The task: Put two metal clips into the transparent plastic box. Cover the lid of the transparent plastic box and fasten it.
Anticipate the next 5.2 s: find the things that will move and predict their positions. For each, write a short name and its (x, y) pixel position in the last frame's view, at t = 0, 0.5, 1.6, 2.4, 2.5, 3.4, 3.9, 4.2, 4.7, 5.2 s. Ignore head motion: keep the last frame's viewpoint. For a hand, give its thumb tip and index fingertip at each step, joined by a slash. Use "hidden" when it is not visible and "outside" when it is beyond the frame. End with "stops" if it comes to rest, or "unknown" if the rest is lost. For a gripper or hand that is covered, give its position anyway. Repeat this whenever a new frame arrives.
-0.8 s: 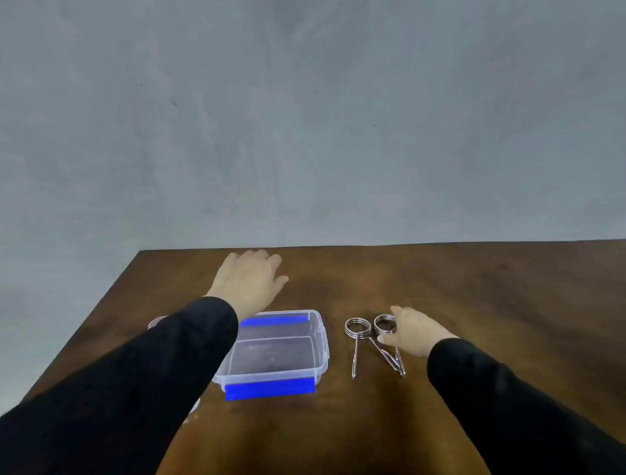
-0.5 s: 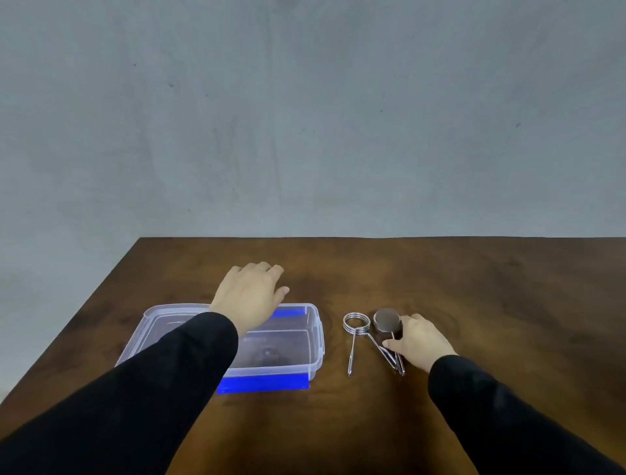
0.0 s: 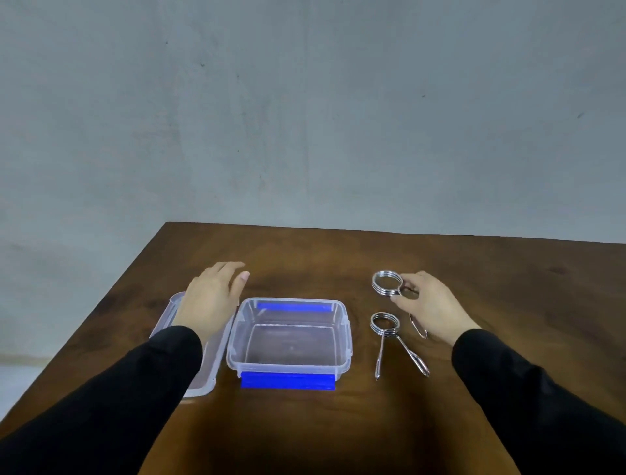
metal spring clip: (399, 292) (284, 336) (278, 347) (278, 347) (278, 347) hidden hidden hidden hidden hidden
metal spring clip: (388, 337) (388, 337) (388, 337) (390, 329) (393, 322) (266, 343) stops
transparent plastic lid: (201, 345) (201, 345) (201, 345) (201, 345) (201, 345) (201, 345) (201, 345) (201, 345) (173, 325) (166, 255)
left hand: (244, 274)/(241, 265) (223, 312)/(226, 300) (222, 314)/(224, 306) (221, 316)/(223, 308) (221, 315)/(223, 308) (221, 313)/(224, 305) (222, 314)/(225, 306) (220, 311)/(223, 303) (192, 392)/(186, 393) (163, 274)/(162, 278)
right hand: (392, 297)/(392, 285) (279, 340)/(273, 318) (384, 321)/(404, 305) (382, 347)/(397, 325) (384, 340)/(401, 318) (283, 354)/(266, 326) (278, 357)/(268, 321) (298, 311)/(301, 292) (334, 321)/(334, 310) (327, 299)/(343, 275)

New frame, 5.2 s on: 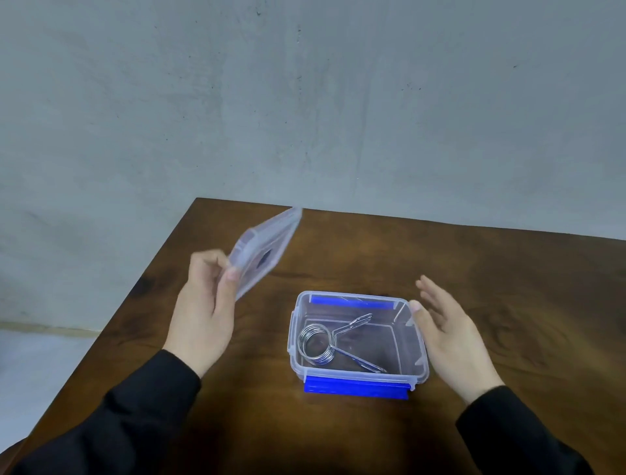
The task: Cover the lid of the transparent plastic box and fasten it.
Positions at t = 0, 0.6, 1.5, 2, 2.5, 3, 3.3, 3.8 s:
transparent plastic lid: (262, 251) (362, 322) (358, 333) stops
left hand: (232, 266)/(231, 270) (306, 299)/(305, 285) (306, 305)/(312, 300) (312, 295)/(295, 281) (325, 290)/(325, 286) (320, 291)/(316, 278) (325, 409)/(325, 353) (322, 379)/(322, 354)
right hand: (410, 301)/(421, 274) (416, 319)/(415, 321) (414, 323)/(412, 317) (402, 311)/(412, 295) (386, 294)/(385, 297) (401, 307)/(394, 295) (391, 410)/(392, 357) (403, 382)/(395, 358)

